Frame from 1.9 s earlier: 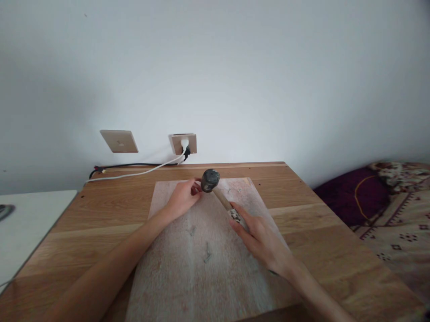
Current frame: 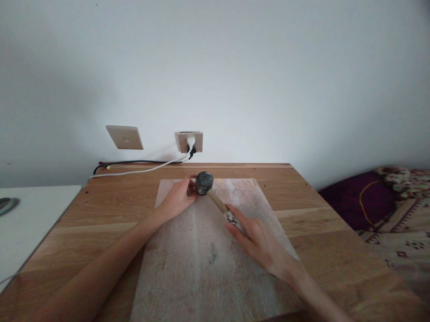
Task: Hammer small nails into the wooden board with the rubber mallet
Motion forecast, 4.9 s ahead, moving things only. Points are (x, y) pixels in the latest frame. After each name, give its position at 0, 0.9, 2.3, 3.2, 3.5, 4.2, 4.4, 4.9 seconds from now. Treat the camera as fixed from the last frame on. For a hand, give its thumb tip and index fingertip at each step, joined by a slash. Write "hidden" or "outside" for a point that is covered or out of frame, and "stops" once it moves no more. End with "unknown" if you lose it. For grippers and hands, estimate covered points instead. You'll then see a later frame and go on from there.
rubber mallet with white handle: (226, 211) (231, 210) (224, 210) (224, 210) (213, 210) (238, 226) (267, 236) (251, 239)
left hand: (197, 194)/(200, 181) (193, 198)/(198, 199) (215, 282)/(219, 278) (181, 193)/(183, 193) (182, 194)/(183, 192) (181, 194)/(183, 183) (181, 195)/(183, 183) (176, 202)/(179, 190)
right hand: (228, 223)/(223, 207) (233, 220)/(229, 206) (226, 222)/(222, 204) (225, 220)/(221, 205) (215, 223)/(210, 206) (238, 234)/(232, 219) (269, 243)/(262, 232) (243, 242)/(241, 232)

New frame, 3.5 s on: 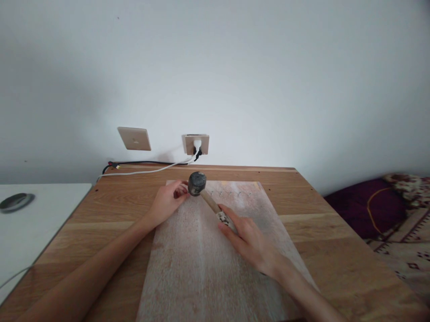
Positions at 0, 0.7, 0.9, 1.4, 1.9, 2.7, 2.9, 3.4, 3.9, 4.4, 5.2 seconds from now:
rubber mallet with white handle: (218, 212) (244, 228) (273, 239) (257, 242) (267, 255) stops
pale wooden board: (220, 239) (220, 239) (220, 239) (220, 239) (219, 238) (153, 238) (153, 238) (192, 240) (227, 252) (225, 249) (225, 249)
left hand: (188, 195)/(189, 193) (187, 195)/(189, 184) (187, 195)/(189, 184) (182, 203)/(185, 191) (168, 313)/(176, 283) (30, 316)/(64, 284) (21, 311)/(61, 277) (97, 310)/(128, 286) (175, 268)/(180, 258) (198, 202)/(202, 207) (208, 202)/(206, 205)
right hand: (221, 224)/(216, 207) (244, 236)/(237, 221) (275, 246)/(268, 235) (248, 244)/(246, 235) (287, 257)/(288, 241) (211, 276)/(211, 248) (208, 282)/(208, 253) (264, 272)/(259, 254) (310, 273)/(303, 258) (258, 197)/(261, 203) (253, 198)/(252, 206)

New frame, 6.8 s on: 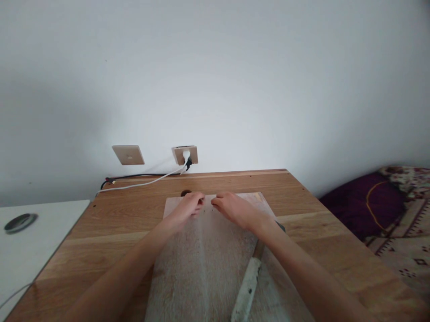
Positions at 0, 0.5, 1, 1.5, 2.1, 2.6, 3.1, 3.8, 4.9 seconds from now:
rubber mallet with white handle: (257, 258) (257, 258) (257, 258) (257, 258) (250, 254) (175, 229) (166, 242) (252, 261) (227, 268)
pale wooden board: (221, 255) (221, 255) (221, 255) (221, 255) (221, 255) (221, 255) (221, 255) (221, 255) (199, 259)
left hand: (205, 197)/(203, 206) (214, 204)/(210, 211) (225, 240)/(231, 235) outside/(236, 288) (249, 273)/(249, 278) (185, 249)/(179, 256) (161, 264)/(166, 253) (230, 287)/(241, 264) outside/(139, 298)
right hand: (217, 205)/(215, 209) (211, 212)/(203, 212) (267, 250)/(255, 247) (304, 297)/(297, 287) (303, 276)/(297, 272) (249, 234)/(242, 232) (267, 232)/(266, 218) (307, 281)/(304, 258) (278, 277)/(272, 264)

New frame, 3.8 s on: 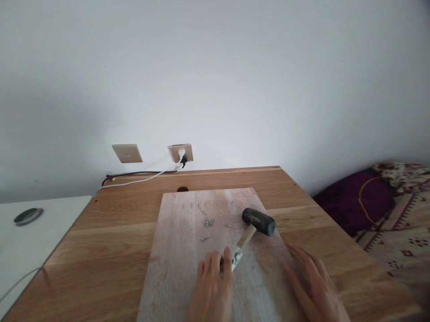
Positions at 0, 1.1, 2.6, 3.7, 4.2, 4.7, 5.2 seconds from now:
rubber mallet with white handle: (240, 249) (217, 255) (217, 255) (234, 261) (184, 207) (175, 220) (205, 206)
pale wooden board: (215, 250) (192, 250) hidden (205, 250) stops
small metal nail: hidden hidden hidden (215, 237) (215, 237) (212, 237) (238, 201)
left hand: (219, 272)/(229, 251) (126, 310)/(135, 281) unknown
right hand: (289, 266)/(288, 246) (262, 263)/(259, 252) unknown

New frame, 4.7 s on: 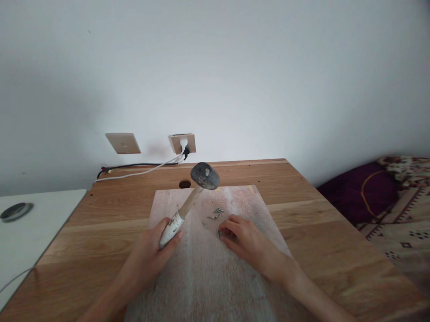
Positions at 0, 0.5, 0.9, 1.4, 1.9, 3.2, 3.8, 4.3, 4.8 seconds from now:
rubber mallet with white handle: (179, 216) (212, 201) (213, 207) (212, 207) (223, 212) (189, 204) (182, 205) (189, 212) (203, 211)
small metal nail: (220, 233) (247, 196) (242, 198) (242, 199) hidden hidden hidden hidden hidden
small metal nail: hidden (216, 232) (216, 232) (216, 232) hidden (214, 234) (236, 196) (232, 199) (231, 200)
left hand: (180, 230)/(173, 240) (210, 219)/(199, 226) (211, 224)/(201, 231) (211, 223)/(202, 231) (215, 229)/(211, 230) (191, 218)/(182, 229) (180, 219)/(176, 227) (187, 227)/(183, 234) (201, 224)/(195, 230)
right hand: (224, 236)/(218, 236) (248, 199)/(247, 201) (245, 199)/(244, 201) (244, 200)/(243, 199) (253, 201)/(258, 184) (217, 243)/(219, 246) (239, 198)/(233, 200) (234, 199)/(230, 200) (232, 200)/(235, 199)

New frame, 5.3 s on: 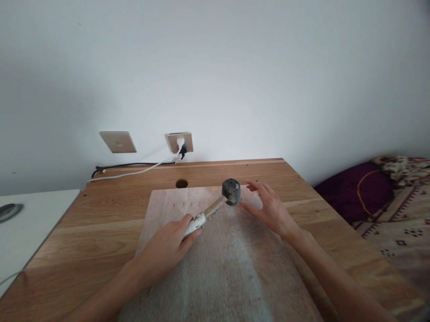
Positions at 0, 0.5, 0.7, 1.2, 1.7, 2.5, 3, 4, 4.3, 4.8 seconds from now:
rubber mallet with white handle: (203, 216) (193, 211) (185, 210) (181, 209) (182, 209) (193, 214) (185, 211) (167, 212) (169, 212) (179, 219)
small metal nail: hidden (222, 210) (219, 211) (224, 198) (218, 199) hidden hidden hidden hidden hidden
small metal nail: hidden hidden hidden hidden hidden (216, 223) (213, 220) (209, 198) (209, 199) hidden
left hand: (198, 230)/(194, 232) (190, 225)/(185, 231) (184, 223)/(179, 230) (180, 222)/(176, 230) (180, 223)/(176, 231) (186, 228)/(181, 232) (180, 226)/(176, 230) (163, 226)/(161, 232) (164, 228)/(163, 232) (173, 235)/(170, 241)
right hand: (243, 201)/(245, 183) (228, 215)/(223, 214) (222, 216)/(221, 218) (229, 199)/(225, 201) (221, 202)/(218, 200) (238, 196)/(238, 180) (220, 225)/(219, 228) (214, 203)/(211, 206) (211, 203)/(207, 198) (221, 202)/(220, 200)

